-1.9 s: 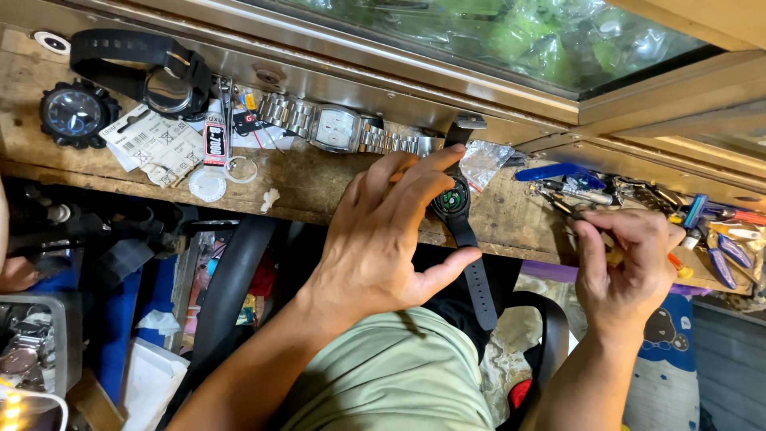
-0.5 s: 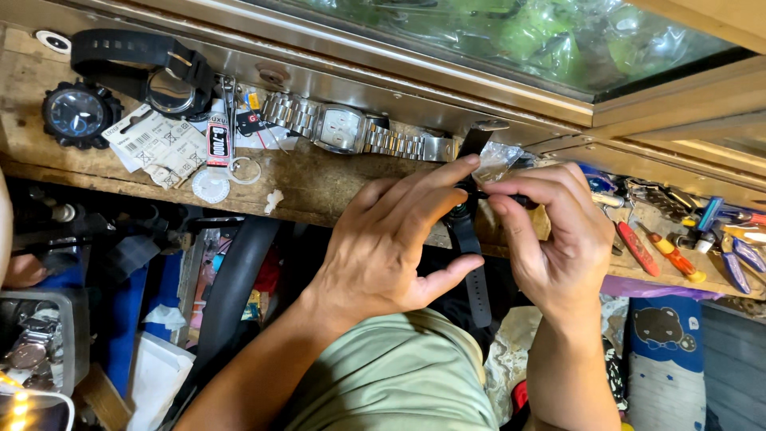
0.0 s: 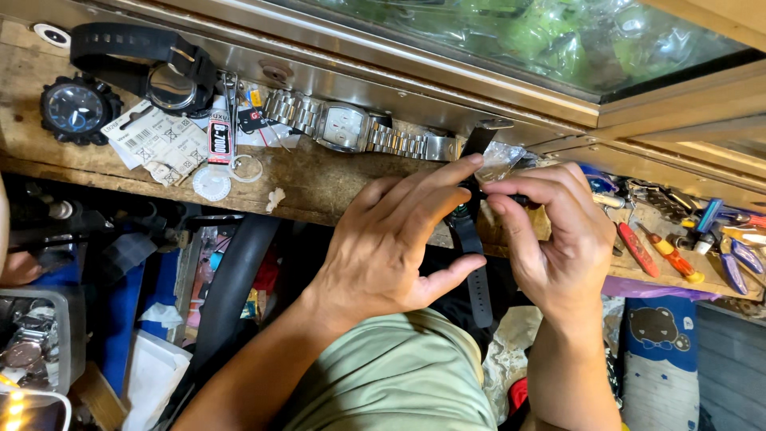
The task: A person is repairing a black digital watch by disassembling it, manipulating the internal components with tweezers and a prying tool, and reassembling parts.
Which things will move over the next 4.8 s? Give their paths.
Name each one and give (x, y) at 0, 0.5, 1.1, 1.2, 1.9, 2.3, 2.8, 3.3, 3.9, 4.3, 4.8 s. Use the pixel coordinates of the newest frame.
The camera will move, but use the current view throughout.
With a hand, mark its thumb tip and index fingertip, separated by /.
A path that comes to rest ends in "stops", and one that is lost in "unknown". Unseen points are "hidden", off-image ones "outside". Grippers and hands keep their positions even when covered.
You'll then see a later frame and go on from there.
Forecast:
small black screwdriver: (493, 196) (495, 198) hidden hidden hidden hidden hidden hidden hidden hidden (546, 192)
left hand: (484, 255)/(464, 196) (484, 256)/(467, 193) (483, 259)/(460, 162) (482, 261)/(457, 162) (487, 260)/(454, 163) (489, 260)/(454, 160) (492, 259)/(456, 158) (490, 259)/(457, 161) (493, 255)/(459, 159) (494, 259)/(463, 155) (498, 262)/(475, 157)
right hand: (497, 193)/(494, 188) (493, 197)/(495, 188) (469, 190)/(495, 192) (463, 185)/(494, 191) (478, 213)/(503, 185) (484, 186)/(504, 167) (496, 185)/(503, 159) (492, 186)/(526, 175) (500, 198)/(512, 175) (504, 192)/(508, 185) (527, 208)/(545, 196)

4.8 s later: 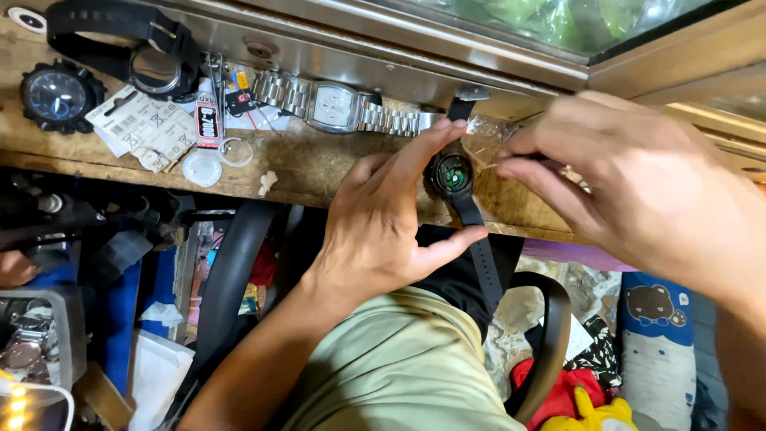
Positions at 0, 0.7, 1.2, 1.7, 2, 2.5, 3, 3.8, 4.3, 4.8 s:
small black screwdriver: (527, 162) (579, 186) stops
black tweezers: hidden (579, 183) (579, 183) (582, 188) (575, 180) (608, 171) (594, 226) (598, 197) (582, 187) (577, 178)
left hand: (483, 236)/(454, 130) (483, 223)/(451, 134) (482, 221)/(449, 134) (482, 224)/(449, 133) (479, 224)/(449, 132) (478, 224)/(451, 134) (480, 219)/(460, 159) (481, 219)/(460, 147) stops
right hand: (508, 179)/(526, 167) (538, 213)/(548, 194) (601, 219)/(607, 213) (599, 205)/(603, 193) (572, 193)/(579, 179) (606, 188)/(623, 175) (560, 231)/(572, 217) (548, 194)/(559, 190) (528, 185)/(539, 178) (526, 175)/(534, 172)

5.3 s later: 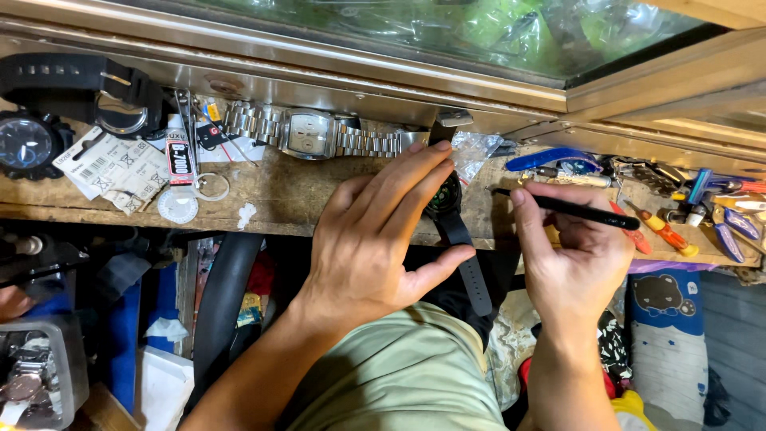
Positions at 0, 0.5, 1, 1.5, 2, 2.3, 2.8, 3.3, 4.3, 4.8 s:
black tweezers: (569, 208) (552, 225) (563, 222) (544, 215) (543, 216) (540, 236) (526, 244) stops
left hand: (474, 245)/(450, 167) (475, 246)/(450, 168) (475, 247)/(450, 188) (474, 245)/(448, 192) (475, 244)/(449, 190) (473, 244)/(447, 187) (473, 243)/(452, 194) (473, 241)/(452, 198) stops
right hand: (521, 192)/(530, 193) (510, 200)/(525, 199) (514, 200)/(531, 205) (496, 198)/(513, 201) (495, 199)/(514, 202) (494, 213)/(513, 217) (488, 219)/(504, 225) stops

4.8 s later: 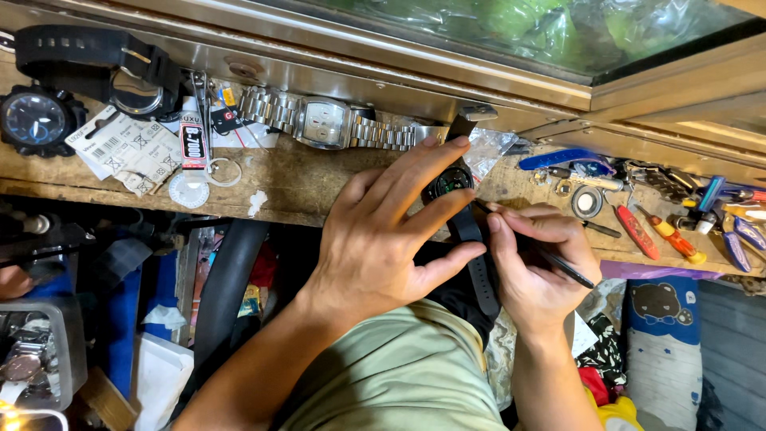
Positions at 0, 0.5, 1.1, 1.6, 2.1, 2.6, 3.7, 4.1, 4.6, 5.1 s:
small black screwdriver: (598, 227) (598, 227) (598, 227) (598, 227) (583, 224) (569, 220) (604, 201) (517, 212) (506, 194) (502, 192)
black tweezers: (536, 244) (545, 244) (561, 244) (555, 251) (542, 221) (527, 217) stops
left hand: (485, 238)/(467, 197) (486, 240)/(470, 196) (485, 241)/(462, 196) (482, 242)/(463, 180) (485, 240)/(466, 168) (483, 240)/(463, 167) (483, 241)/(464, 168) (482, 242)/(463, 175) (482, 242)/(465, 190) (483, 242)/(462, 192)
right hand: (495, 221)/(513, 226) (503, 221)/(522, 225) (523, 230)/(540, 219) (524, 241)/(548, 240) (517, 227)/(536, 229) (581, 227)/(586, 215) (604, 212)/(619, 204) (551, 208)/(552, 200) (531, 192)/(538, 185) (524, 188)/(535, 185)

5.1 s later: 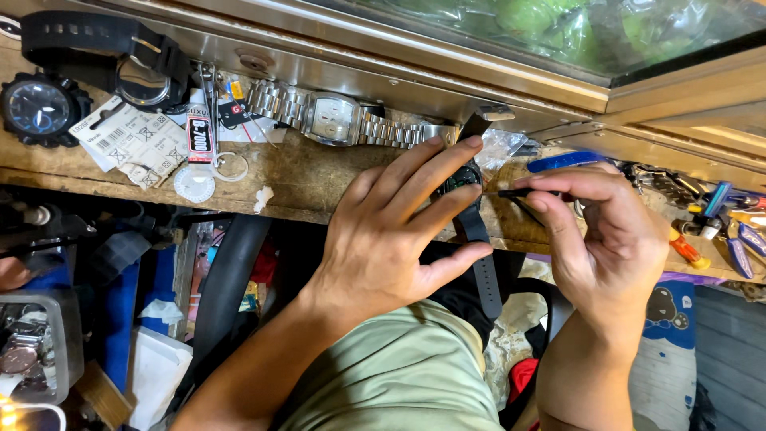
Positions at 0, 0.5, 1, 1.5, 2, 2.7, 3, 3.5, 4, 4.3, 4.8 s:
small black screwdriver: (516, 193) (514, 195) (510, 198) hidden hidden (509, 192) (511, 191) (514, 188) (619, 206) (643, 205) (614, 215)
left hand: (492, 243)/(473, 192) (493, 243)/(473, 192) (494, 243)/(475, 187) (494, 244)/(479, 158) stops
right hand: (536, 189)/(546, 187) (534, 192)/(542, 189) (515, 205)/(538, 189) (490, 183)/(542, 205) (489, 200)/(531, 203) (494, 201)/(526, 189) (484, 199)/(523, 192) (501, 195)/(530, 187) (615, 218)/(604, 175) (634, 228)/(614, 218) (562, 235)/(571, 219)

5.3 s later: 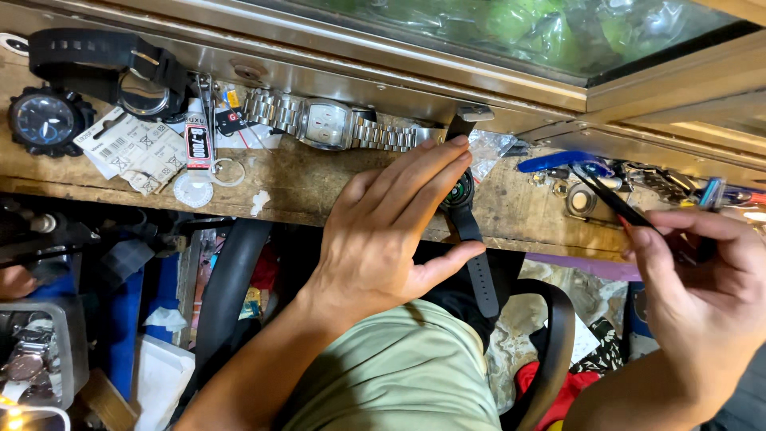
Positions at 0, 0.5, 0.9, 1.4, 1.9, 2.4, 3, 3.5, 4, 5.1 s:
small black screwdriver: (706, 243) (652, 215) (619, 204) (595, 197) (588, 200) (556, 215) (535, 216) (533, 216) (538, 217) (551, 209)
black tweezers: (628, 213) (596, 218) (606, 207) (581, 197) (576, 195) (529, 233) (511, 240) (507, 242) (510, 242) (523, 235)
left hand: (485, 242)/(467, 160) (486, 243)/(467, 162) (486, 243)/(467, 161) (487, 243)/(469, 160) (486, 245)/(469, 161) (486, 243)/(466, 159) (484, 245)/(459, 170) (484, 246)/(459, 171) (483, 246)/(459, 173) (485, 247)/(460, 177)
right hand: (639, 231)/(662, 222) (590, 213)/(606, 204) (585, 189)/(571, 181) (566, 178)/(565, 182) (558, 174)/(558, 177) (529, 216)/(532, 212) (496, 226)/(503, 224) (494, 226)/(500, 225) (499, 226)/(506, 224) (516, 219)/(517, 215)

